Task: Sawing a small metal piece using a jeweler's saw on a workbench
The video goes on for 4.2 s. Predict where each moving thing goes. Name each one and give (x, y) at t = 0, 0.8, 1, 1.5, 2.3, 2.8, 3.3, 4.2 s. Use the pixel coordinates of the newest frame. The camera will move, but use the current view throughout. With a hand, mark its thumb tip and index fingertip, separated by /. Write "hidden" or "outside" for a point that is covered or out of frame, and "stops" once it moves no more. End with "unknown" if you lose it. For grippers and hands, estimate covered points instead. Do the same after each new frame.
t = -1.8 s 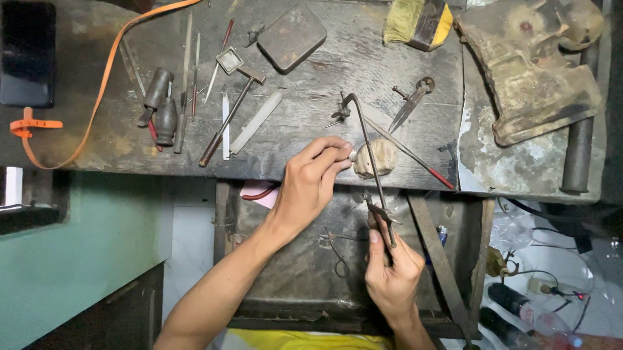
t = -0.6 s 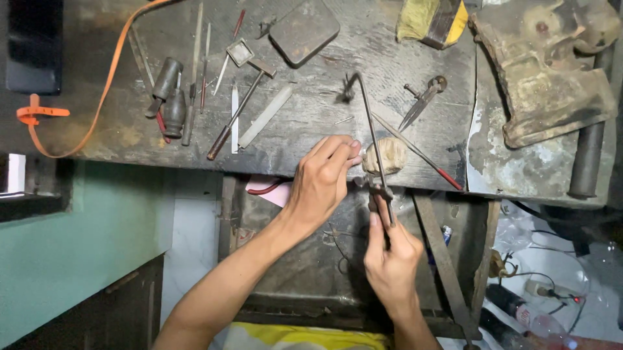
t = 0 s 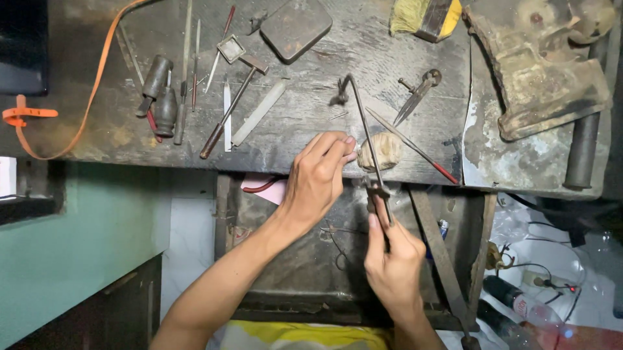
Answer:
jeweler's saw: (374, 157) (383, 172) (381, 167) (374, 166) (371, 151) (386, 190) (375, 159) (377, 169)
left hand: (344, 149)/(348, 154) (348, 151)/(349, 151) (349, 150)/(354, 142) (348, 152)/(348, 150) (347, 147)/(346, 154) stops
right hand: (373, 221)/(377, 196) (379, 234)/(383, 216) (377, 231)/(382, 209) (373, 227)/(377, 208) (371, 214)/(374, 190) (382, 250)/(386, 226) (369, 220)/(373, 199) (370, 225)/(370, 207)

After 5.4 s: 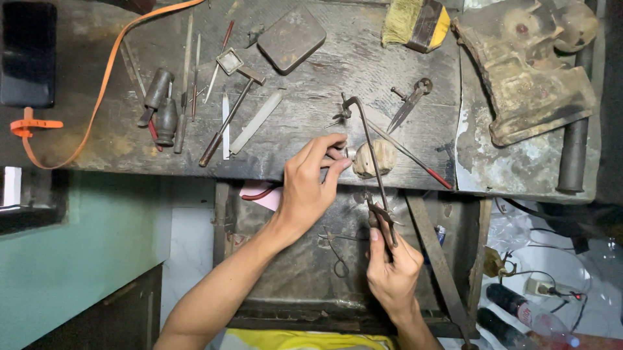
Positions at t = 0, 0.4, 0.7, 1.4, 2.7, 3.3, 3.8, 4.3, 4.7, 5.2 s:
jeweler's saw: (378, 175) (375, 174) (373, 173) (374, 184) (374, 178) (371, 166) (381, 186) (377, 177) (372, 176) (380, 194)
left hand: (348, 160)/(344, 138) (346, 159)/(345, 152) (347, 158)/(345, 157) (343, 158)/(342, 160) (343, 156)/(341, 162) (342, 156)/(343, 160) (342, 157)/(342, 160) (344, 159)/(345, 156) (341, 157)/(341, 159) (342, 155)/(340, 160)
right hand: (376, 234)/(377, 216) (373, 231)/(374, 213) (372, 232)/(375, 214) (372, 245)/(376, 220) (375, 243)/(377, 217) (372, 230)/(375, 207) (380, 250)/(382, 224) (376, 238)/(380, 216) (374, 235)/(374, 215) (383, 255)/(382, 231)

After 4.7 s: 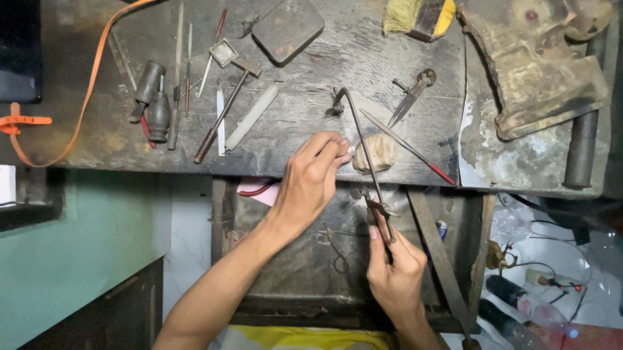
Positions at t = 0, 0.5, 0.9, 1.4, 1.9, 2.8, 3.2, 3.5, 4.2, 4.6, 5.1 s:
jeweler's saw: (373, 171) (381, 190) (377, 179) (370, 168) (382, 175) (375, 182) (381, 189) (378, 181) (380, 174) (375, 172) (380, 187)
right hand: (375, 232)/(376, 212) (384, 253)/(384, 228) (377, 239)/(379, 215) (371, 229)/(373, 210) (381, 237)/(386, 213) (377, 242)/(378, 220) (384, 251)/(384, 226) (379, 242)/(379, 218) (381, 239)/(384, 216) (376, 233)/(379, 214) (380, 246)/(382, 223)

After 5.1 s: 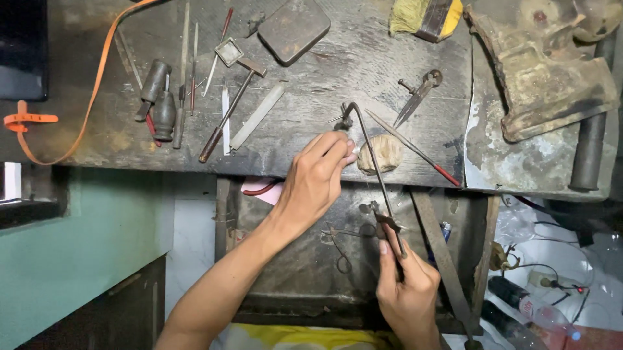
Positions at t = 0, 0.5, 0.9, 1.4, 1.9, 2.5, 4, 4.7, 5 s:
jeweler's saw: (384, 189) (373, 162) (375, 174) (387, 171) (381, 171) (376, 171) (378, 173) (382, 181) (386, 191)
right hand: (384, 247)/(385, 224) (375, 223)/(378, 200) (378, 233)/(380, 213) (385, 235)/(389, 213) (379, 230)/(382, 210) (376, 232)/(379, 208) (376, 231)/(381, 211) (382, 243)/(385, 221) (384, 252)/(387, 230)

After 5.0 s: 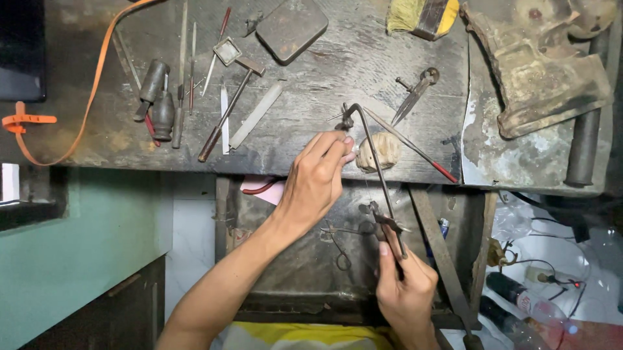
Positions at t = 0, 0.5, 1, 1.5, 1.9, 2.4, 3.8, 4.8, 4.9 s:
jeweler's saw: (385, 189) (434, 173) (438, 173) (438, 171) (446, 170) (417, 176) (421, 173) (379, 168) (378, 168)
white wax candle: (256, 116) (256, 116) (256, 116) (256, 116) (256, 116) (314, 141) (279, 134) stops
left hand: (345, 149)/(344, 156) (350, 154)/(357, 141) (353, 156)/(352, 145) (352, 160)/(346, 149) (252, 126)/(253, 96) (309, 158)/(302, 136) (359, 157)/(359, 145) (346, 152)/(351, 151) (345, 152)/(349, 152)
right hand: (384, 249)/(386, 227) (402, 224)/(408, 213) (405, 224)/(412, 208) (406, 223)/(411, 210) (397, 225)/(413, 212) (384, 231)/(399, 217) (387, 235)/(396, 216) (376, 225)/(379, 209) (374, 224)/(378, 209)

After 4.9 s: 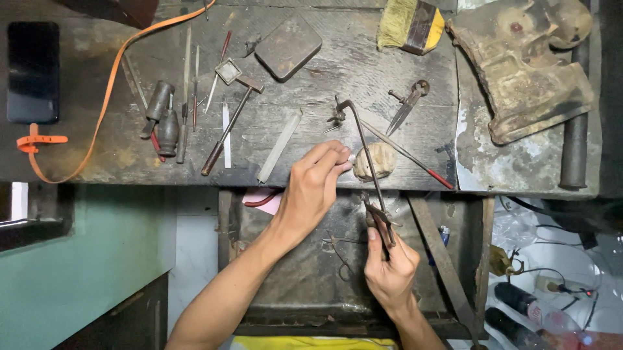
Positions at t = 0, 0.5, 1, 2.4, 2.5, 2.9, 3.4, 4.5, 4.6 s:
jeweler's saw: (375, 178) (376, 191) (369, 169) (382, 174) (383, 171) (373, 172) (372, 173) (374, 183) (379, 193)
left hand: (342, 162)/(345, 162) (343, 159)/(342, 166) (343, 161)/(343, 164) (346, 162)/(347, 160) (346, 161)/(352, 151) (345, 163)/(345, 158) (339, 162)/(342, 165) stops
right hand: (373, 233)/(376, 217) (375, 249)/(379, 231) (370, 227)/(372, 205) (383, 241)/(386, 219) (382, 237)/(385, 216) (374, 233)/(378, 212) (375, 233)/(378, 211) (376, 244)/(378, 222) (385, 251)/(386, 228)

